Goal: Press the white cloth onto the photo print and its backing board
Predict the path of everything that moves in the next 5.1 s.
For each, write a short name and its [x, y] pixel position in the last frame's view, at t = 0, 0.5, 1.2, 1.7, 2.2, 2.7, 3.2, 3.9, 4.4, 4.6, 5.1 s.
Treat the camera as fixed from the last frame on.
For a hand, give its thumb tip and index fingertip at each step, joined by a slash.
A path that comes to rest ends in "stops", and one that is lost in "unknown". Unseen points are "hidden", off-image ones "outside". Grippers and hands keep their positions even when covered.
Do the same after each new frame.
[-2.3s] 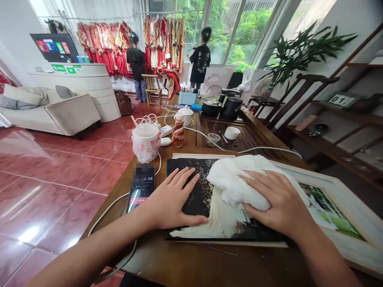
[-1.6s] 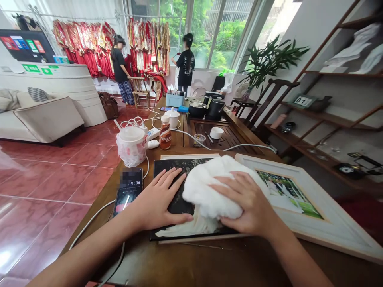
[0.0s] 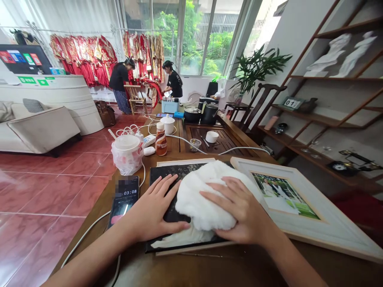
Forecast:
white cloth: [214, 195] [215, 195] [218, 187] [219, 198] [214, 190] [230, 210] [224, 182] [240, 203] [232, 178] [245, 203] [234, 189]
right hand: [213, 222]/[202, 193] [214, 222]/[202, 194] [211, 211]/[202, 187] [211, 221]/[201, 190] [204, 215]/[196, 184] [221, 236]/[210, 201] [211, 200]/[209, 178] [229, 221]/[223, 193] [220, 193]/[219, 174] [234, 223]/[228, 195] [222, 205]/[219, 181]

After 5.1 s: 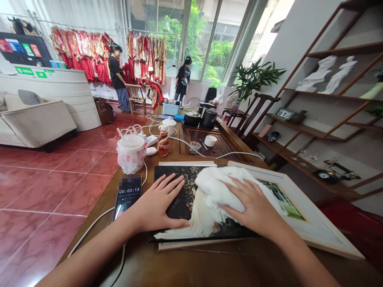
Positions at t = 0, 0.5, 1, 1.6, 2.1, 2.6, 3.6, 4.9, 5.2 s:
white cloth: [232, 190] [224, 187] [221, 194] [224, 203] [217, 176] [227, 208] [232, 215] [218, 190] [215, 185]
right hand: [221, 204]/[218, 183] [214, 207]/[208, 184] [216, 215]/[205, 190] [220, 227]/[207, 200] [207, 194]/[203, 173] [225, 235]/[209, 205] [225, 243]/[211, 210] [206, 210]/[199, 184] [201, 202]/[198, 179]

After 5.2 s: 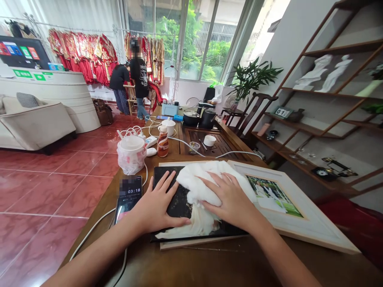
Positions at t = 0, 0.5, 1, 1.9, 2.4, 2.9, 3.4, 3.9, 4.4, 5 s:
white cloth: [214, 184] [218, 198] [221, 201] [229, 203] [227, 205] [226, 195] [227, 184] [224, 187] [221, 190] [212, 216]
right hand: [200, 202]/[197, 179] [208, 218]/[200, 191] [210, 224]/[203, 195] [216, 224]/[210, 194] [213, 239]/[209, 198] [220, 225]/[215, 190] [228, 206]/[225, 181] [224, 206]/[219, 184] [215, 210]/[210, 188] [215, 251]/[195, 222]

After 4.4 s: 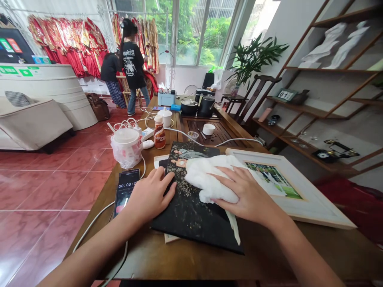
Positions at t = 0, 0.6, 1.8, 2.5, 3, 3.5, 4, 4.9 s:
white cloth: [219, 179] [210, 205] [211, 204] [212, 171] [211, 179] [205, 197] [210, 194] [210, 170]
left hand: [174, 184]/[173, 177] [174, 186]/[181, 172] [176, 189]/[181, 174] [182, 196]/[181, 174] [187, 249]/[190, 180] [185, 252]/[191, 182] [187, 253]/[189, 180] [188, 252]/[186, 179]
right hand: [214, 198]/[208, 177] [213, 237]/[193, 211] [212, 235]/[194, 209] [213, 192]/[202, 173] [212, 205]/[197, 184] [207, 228]/[190, 204] [211, 225]/[195, 201] [207, 190]/[199, 170]

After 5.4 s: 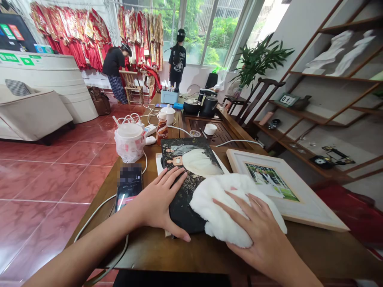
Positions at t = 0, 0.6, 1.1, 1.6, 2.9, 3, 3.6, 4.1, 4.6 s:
white cloth: [236, 207] [210, 160] [225, 193] [215, 171] [216, 173] [219, 178] [218, 174] [210, 157] [217, 174]
right hand: [228, 233]/[216, 204] [199, 169]/[197, 152] [217, 218]/[206, 191] [208, 188]/[203, 168] [206, 190]/[201, 169] [209, 197]/[202, 174] [208, 191]/[203, 169] [194, 162]/[195, 148] [209, 194]/[202, 172]

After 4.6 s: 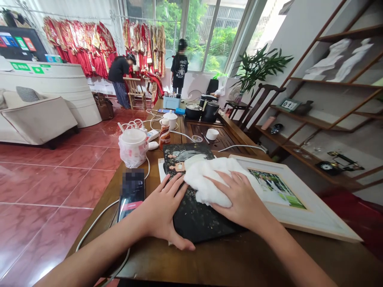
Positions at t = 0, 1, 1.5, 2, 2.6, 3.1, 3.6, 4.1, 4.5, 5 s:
white cloth: [220, 181] [234, 203] [234, 203] [227, 207] [218, 213] [223, 199] [221, 198] [219, 198] [215, 193] [211, 185]
dark wedding photo print: [199, 186] [199, 186] [201, 187] [202, 189] [200, 192] [200, 194] [201, 194] [200, 193] [197, 197] [196, 195]
left hand: [195, 255]/[194, 183] [191, 251]/[195, 183] [177, 249]/[193, 183] [160, 225]/[175, 175] [170, 205]/[173, 173] [166, 193]/[169, 170] [174, 175]/[170, 173] [174, 175]/[171, 171] [174, 177]/[173, 171] [169, 169]/[166, 160]

